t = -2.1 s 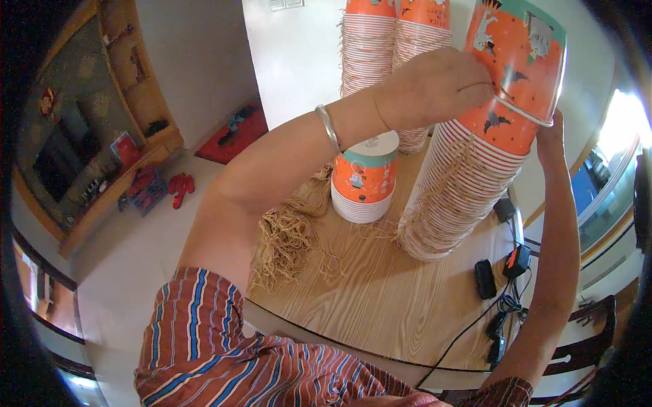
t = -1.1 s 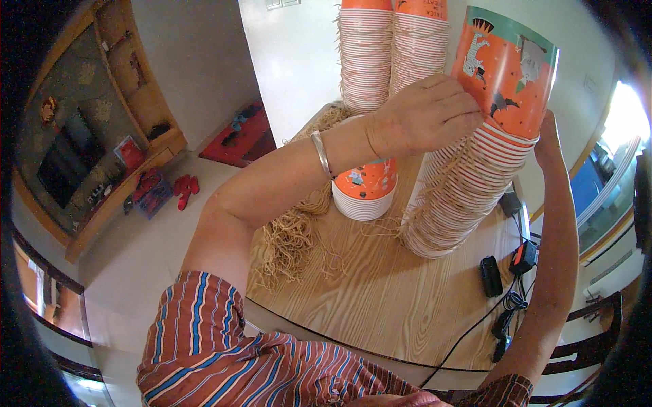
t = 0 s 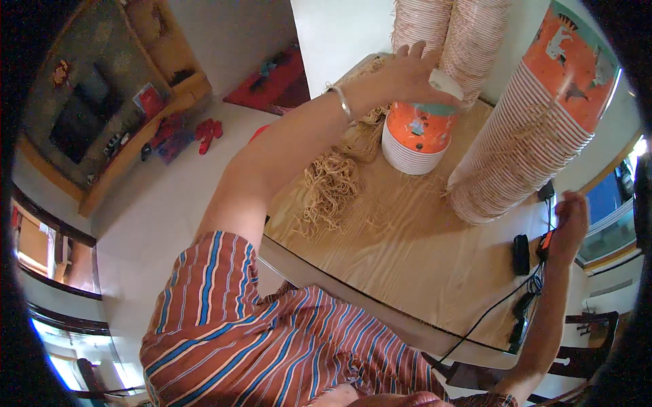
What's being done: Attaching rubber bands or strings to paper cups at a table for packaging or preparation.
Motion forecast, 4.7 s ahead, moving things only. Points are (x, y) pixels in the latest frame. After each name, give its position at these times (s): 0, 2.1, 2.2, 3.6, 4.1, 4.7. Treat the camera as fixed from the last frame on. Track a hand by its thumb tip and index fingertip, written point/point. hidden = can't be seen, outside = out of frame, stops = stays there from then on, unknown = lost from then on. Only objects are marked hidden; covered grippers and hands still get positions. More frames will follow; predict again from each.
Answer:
orange Halloween paper bucket: (422, 117) (424, 88) (420, 88) (360, 157) (394, 229) (465, 254)
left hand: (453, 108)/(438, 48) (467, 66)/(446, 24) (466, 75)/(450, 30) (294, 121)/(337, 123) (332, 189)/(377, 195) (321, 222)/(325, 219)
right hand: (574, 200)/(568, 194) (451, 123)/(447, 126) (450, 123)/(446, 126) (432, 179)/(436, 161) (429, 210)/(438, 181) (497, 227)/(500, 217)

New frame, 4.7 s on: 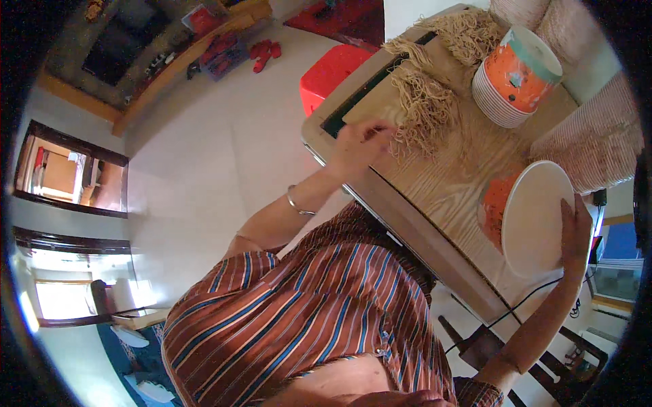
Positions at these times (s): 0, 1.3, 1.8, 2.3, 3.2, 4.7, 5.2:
piece of twine: hidden hidden (414, 166) (453, 171) (592, 267) (556, 198) (592, 196)
left hand: (391, 137)/(395, 136) (379, 145)/(377, 139) (410, 163)/(410, 153) (420, 153)/(427, 149) (404, 141)/(421, 133) (560, 198)/(548, 196) (586, 194)/(583, 180)
right hand: (566, 201)/(568, 193) (425, 201)/(426, 187) (417, 174)/(415, 168) (479, 182)/(474, 179) unknown

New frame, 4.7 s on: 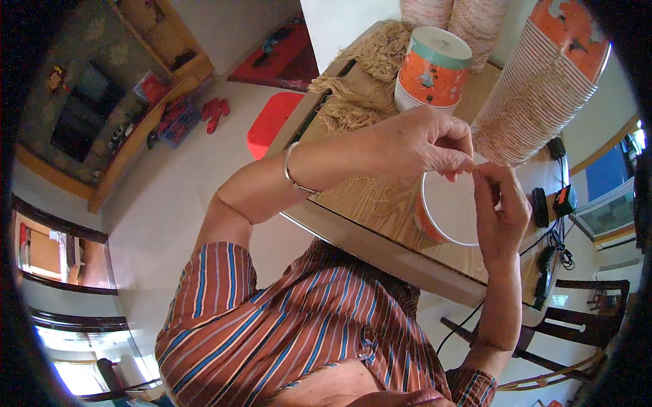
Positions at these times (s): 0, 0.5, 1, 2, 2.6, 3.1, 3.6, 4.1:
orange Halloween paper bucket: (451, 203) (451, 203) (451, 203) (451, 203) (451, 203) (445, 190) (455, 216) (456, 220)
piece of twine: (475, 167) (513, 149) (516, 172) (536, 160) (492, 173) (444, 207) (439, 220) (437, 223)
left hand: (473, 165)/(464, 169) (500, 150)/(497, 139) (431, 161)/(433, 155) (486, 252)/(500, 234) (445, 200)/(465, 191) (436, 131)/(434, 121) (422, 191)/(428, 177) (414, 189)/(423, 181)
right hand: (479, 177)/(481, 175) (517, 157)/(516, 141) (576, 132)/(580, 150) (572, 151)/(569, 75) (529, 126)/(523, 128) (481, 162)/(477, 169) (451, 190)/(445, 198) (438, 196)/(432, 206)

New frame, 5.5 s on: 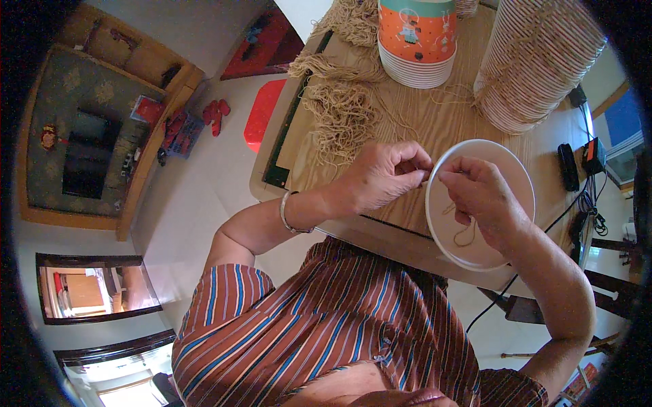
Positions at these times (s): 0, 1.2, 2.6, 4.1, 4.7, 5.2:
orange Halloween paper bucket: (477, 205) (479, 199) (486, 193) (493, 197) (494, 197) (492, 192)
piece of twine: (453, 209) (440, 171) (468, 158) (456, 180) (459, 171) (464, 160)
left hand: (421, 177)/(427, 170) (397, 144)/(399, 145) (470, 156)/(474, 146) (449, 189)/(445, 181) (436, 171)/(440, 163) (461, 157)/(458, 151)
right hand: (440, 175)/(441, 183) (448, 182)/(450, 188) (451, 176)/(460, 182) (473, 164)/(462, 178) (469, 167)/(470, 169) (470, 161)/(472, 159)

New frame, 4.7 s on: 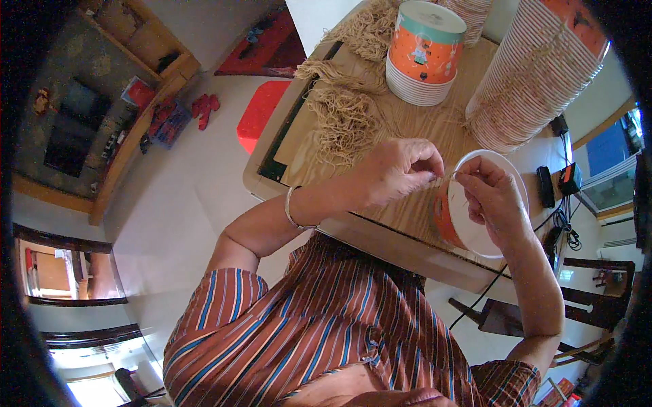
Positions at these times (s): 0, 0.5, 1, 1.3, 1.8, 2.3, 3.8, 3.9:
left hand: (431, 178)/(435, 171) (454, 168)/(451, 163) (452, 173)/(454, 171) (453, 176)/(456, 173) (453, 177)/(455, 178) (447, 173)/(454, 172) (452, 177)/(452, 174) (453, 177)/(453, 175)

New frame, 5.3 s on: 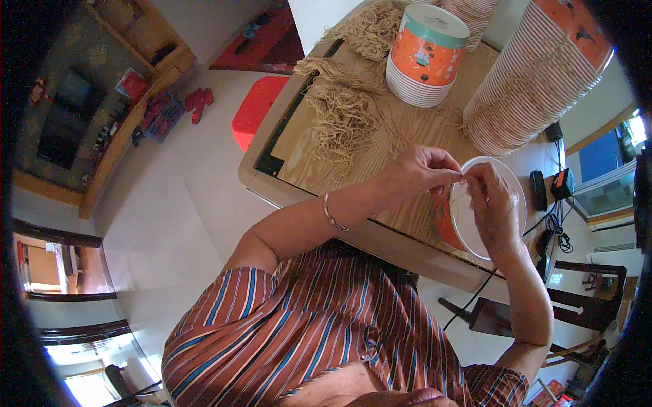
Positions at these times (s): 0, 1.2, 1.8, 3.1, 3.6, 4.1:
orange Halloween paper bucket: (479, 209) (482, 209) (479, 206) (479, 207) (484, 207) (467, 192)
piece of twine: (464, 180) (458, 185) (464, 181) (473, 190) (483, 197) (495, 199)
left hand: (460, 177)/(459, 178) (447, 183)/(446, 179) (451, 183)/(451, 176) (454, 193)/(455, 187) (449, 206)/(455, 204) (468, 212)/(478, 188)
right hand: (471, 181)/(473, 179) (469, 181)/(471, 183) (473, 174)/(474, 179) (486, 185)/(488, 161) (513, 172)/(517, 156) (503, 152)/(501, 143)

